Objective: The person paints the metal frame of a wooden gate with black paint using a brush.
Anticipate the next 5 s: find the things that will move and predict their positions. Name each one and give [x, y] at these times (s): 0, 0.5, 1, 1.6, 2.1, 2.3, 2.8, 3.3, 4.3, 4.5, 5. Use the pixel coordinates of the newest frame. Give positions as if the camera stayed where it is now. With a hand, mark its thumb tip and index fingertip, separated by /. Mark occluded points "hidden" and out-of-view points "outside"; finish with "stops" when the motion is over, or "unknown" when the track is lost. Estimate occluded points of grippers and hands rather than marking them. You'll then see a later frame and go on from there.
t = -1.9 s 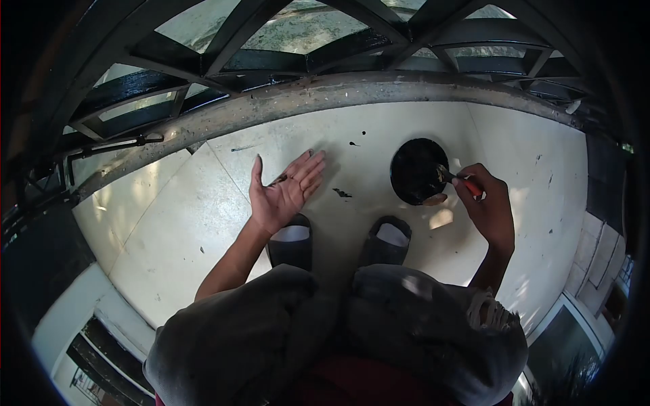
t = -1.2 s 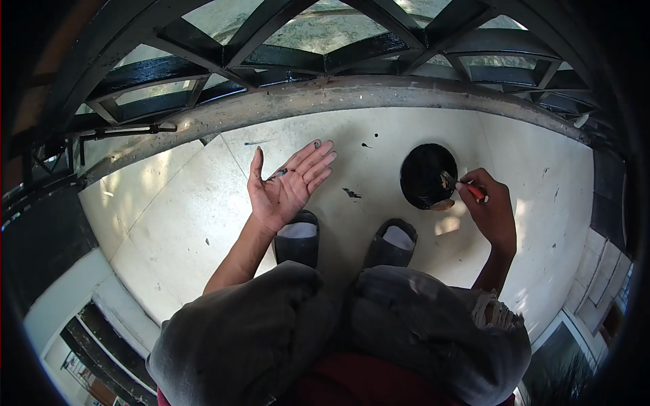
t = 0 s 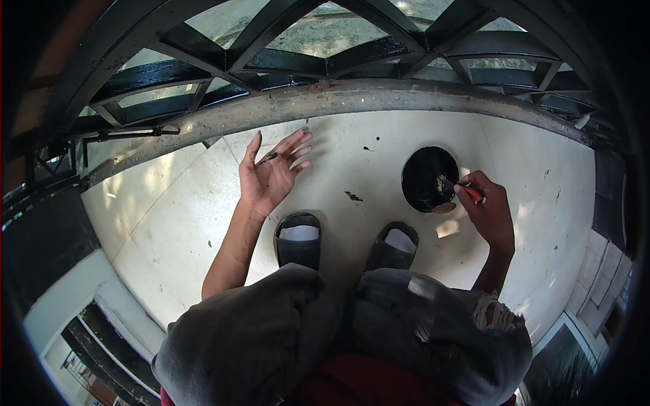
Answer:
paintbrush with orange-tipped handle: [451, 185] [451, 187] [449, 186] [455, 185] [454, 188] [451, 187] [452, 191] [456, 186] [462, 182] [471, 182] [457, 175]
left hand: [259, 132]/[305, 131] [248, 127]/[310, 124] [349, 174]/[316, 134] [327, 184]/[298, 145] [317, 184]/[276, 150] [315, 186]/[275, 152] [297, 192]/[263, 164] [268, 194]/[260, 179] [299, 198]/[295, 190] [300, 200]/[296, 189] [315, 207]/[307, 208]
right hand: [458, 187]/[464, 184] [457, 188]/[463, 185] [455, 188]/[462, 184] [461, 188]/[466, 186] [461, 189]/[467, 187] [458, 189]/[463, 188] [461, 191]/[465, 190] [464, 189]/[468, 185] [470, 183]/[474, 176] [480, 182]/[484, 179] [465, 171]/[469, 173]

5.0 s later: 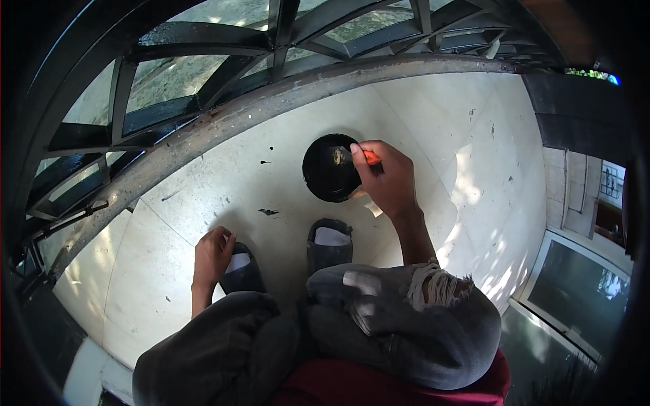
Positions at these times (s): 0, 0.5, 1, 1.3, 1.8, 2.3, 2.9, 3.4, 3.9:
paintbrush with orange-tipped handle: [346, 156] [355, 164] [355, 165] [363, 153] [354, 171] [370, 185] [379, 175] [408, 169] [397, 184]
left hand: [233, 235]/[228, 239] [224, 226]/[219, 225] [228, 228]/[224, 227] unknown
right hand: [353, 149]/[360, 148] [358, 164]/[362, 157] [363, 161]/[363, 150] [373, 159]/[378, 149] [355, 169]/[366, 169] [368, 184]/[382, 190] [378, 175]/[384, 178] [404, 170]/[408, 175] [391, 185]/[398, 190]

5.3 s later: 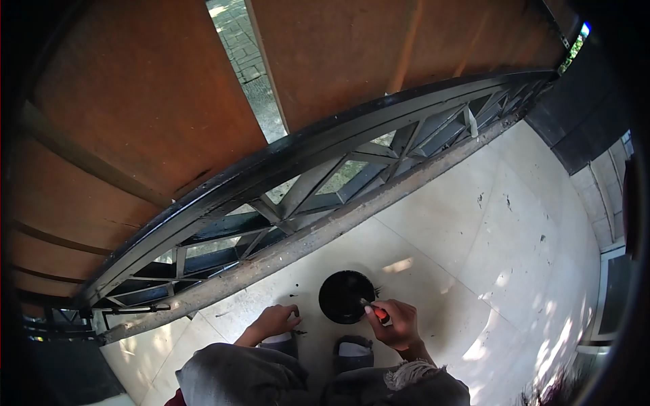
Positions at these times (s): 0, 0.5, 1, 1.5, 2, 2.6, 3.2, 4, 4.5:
paintbrush with orange-tipped handle: [369, 307] [357, 311] [368, 311] [358, 307] [371, 302] [385, 295] [346, 234] [309, 211] [308, 209]
left hand: [300, 320]/[295, 315] [298, 319]/[296, 314] [291, 315]/[292, 316] [284, 315]/[286, 315] [280, 326]/[283, 321] stops
right hand: [366, 309]/[374, 306] [359, 314]/[364, 309] [367, 313]/[374, 307] [362, 308]/[369, 305] [382, 301]/[385, 299] [418, 278]/[408, 284] [402, 220]/[377, 223] [349, 208]/[331, 210] [341, 214]/[329, 219]

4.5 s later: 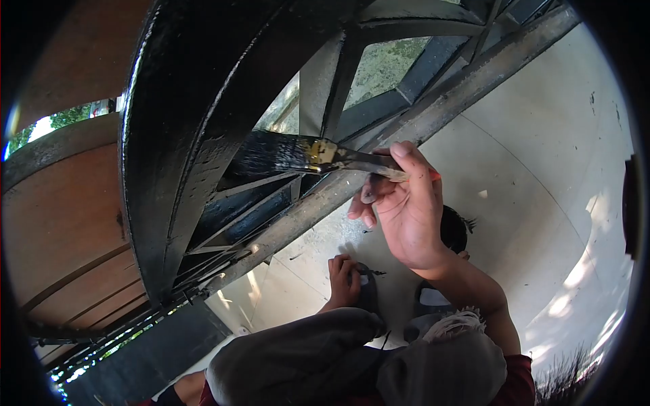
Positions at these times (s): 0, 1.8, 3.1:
paintbrush with orange-tipped handle: [327, 156] [339, 197] [330, 180]
right hand: [393, 152]/[374, 163] [376, 208]/[386, 219] [359, 190]/[387, 208]

